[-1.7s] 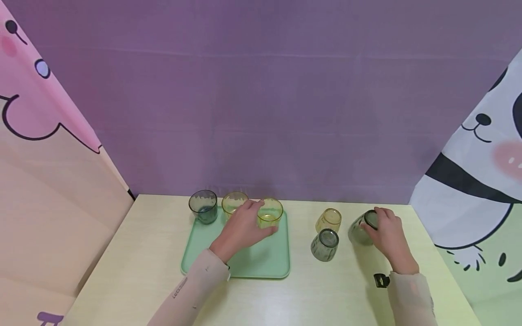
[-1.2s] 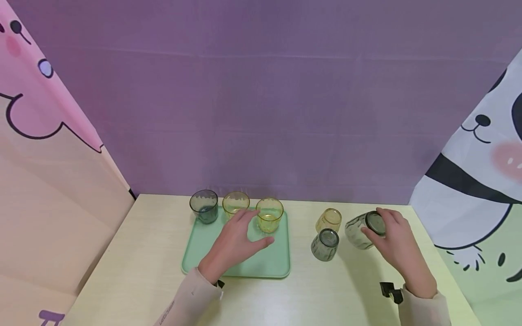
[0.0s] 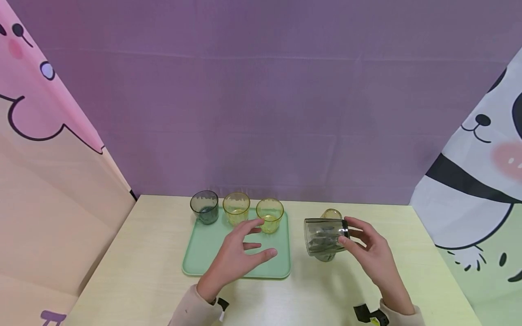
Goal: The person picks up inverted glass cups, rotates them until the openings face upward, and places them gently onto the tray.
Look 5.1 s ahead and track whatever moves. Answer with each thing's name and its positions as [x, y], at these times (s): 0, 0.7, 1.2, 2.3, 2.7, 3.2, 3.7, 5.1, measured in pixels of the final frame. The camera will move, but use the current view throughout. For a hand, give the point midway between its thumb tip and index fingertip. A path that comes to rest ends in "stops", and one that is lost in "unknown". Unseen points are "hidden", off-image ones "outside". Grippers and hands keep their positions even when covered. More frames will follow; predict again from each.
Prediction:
large dark grey glass cup: [325, 235] [309, 237] [299, 239] [283, 240] [271, 239] [254, 237] [236, 237] [205, 229]
small grey glass cup: [325, 254] [325, 254] [325, 254] [325, 254] [325, 254] [325, 254] [322, 242] [320, 241]
left hand: [264, 233] [273, 236] [273, 235] [264, 236] [255, 234] [244, 233] [232, 231] [201, 222]
right hand: [333, 226] [315, 230] [306, 232] [298, 234] [302, 232] [307, 231] [313, 231] [317, 232]

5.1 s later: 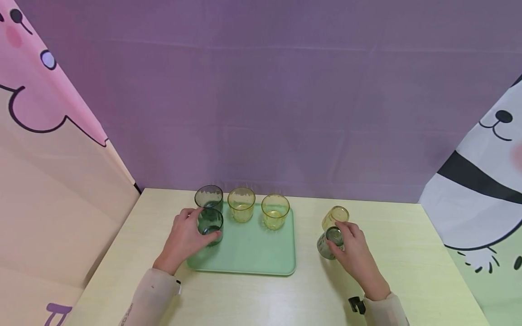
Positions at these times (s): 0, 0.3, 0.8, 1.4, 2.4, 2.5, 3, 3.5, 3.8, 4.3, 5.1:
small grey glass cup: [329, 243] [329, 243] [329, 243] [327, 243] [317, 242] [316, 242] [309, 241] [295, 243] [291, 242] stops
left hand: [205, 217] [204, 218] [203, 219] [205, 218] [228, 228] [230, 228] [241, 231] [255, 237] [261, 238] [266, 237] [270, 237]
right hand: [324, 230] [322, 231] [322, 231] [323, 231] [318, 231] [317, 232] [313, 233] [301, 235] [297, 235] stops

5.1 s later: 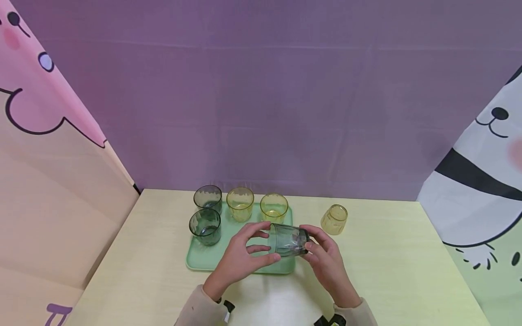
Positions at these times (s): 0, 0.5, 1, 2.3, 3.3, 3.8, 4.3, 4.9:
small grey glass cup: [288, 240] [284, 240] [265, 237] [246, 230] [245, 230] [243, 231] stops
left hand: [268, 236] [266, 237] [253, 233] [240, 226] [240, 226] [239, 231] [239, 241] [241, 241]
right hand: [294, 233] [292, 234] [292, 236] [320, 216] [325, 210] stops

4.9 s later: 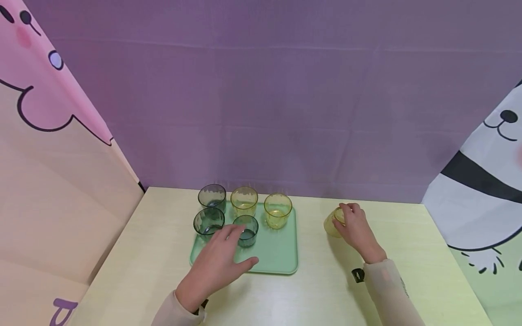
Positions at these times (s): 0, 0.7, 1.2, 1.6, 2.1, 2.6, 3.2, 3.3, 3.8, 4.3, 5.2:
small yellow glass cup: [335, 221] [332, 225] [325, 227] [312, 233] [300, 240] [291, 242] [286, 243] [286, 243] [285, 242] [276, 236] [274, 230]
left hand: [245, 240] [250, 235] [250, 236] [252, 235] [260, 237] [265, 239] [265, 240] [266, 239] [266, 238] [266, 231] [270, 225]
right hand: [329, 211] [329, 215] [324, 221] [316, 227] [305, 233] [296, 235] [291, 234] [291, 235] [293, 234] [302, 233] [306, 236]

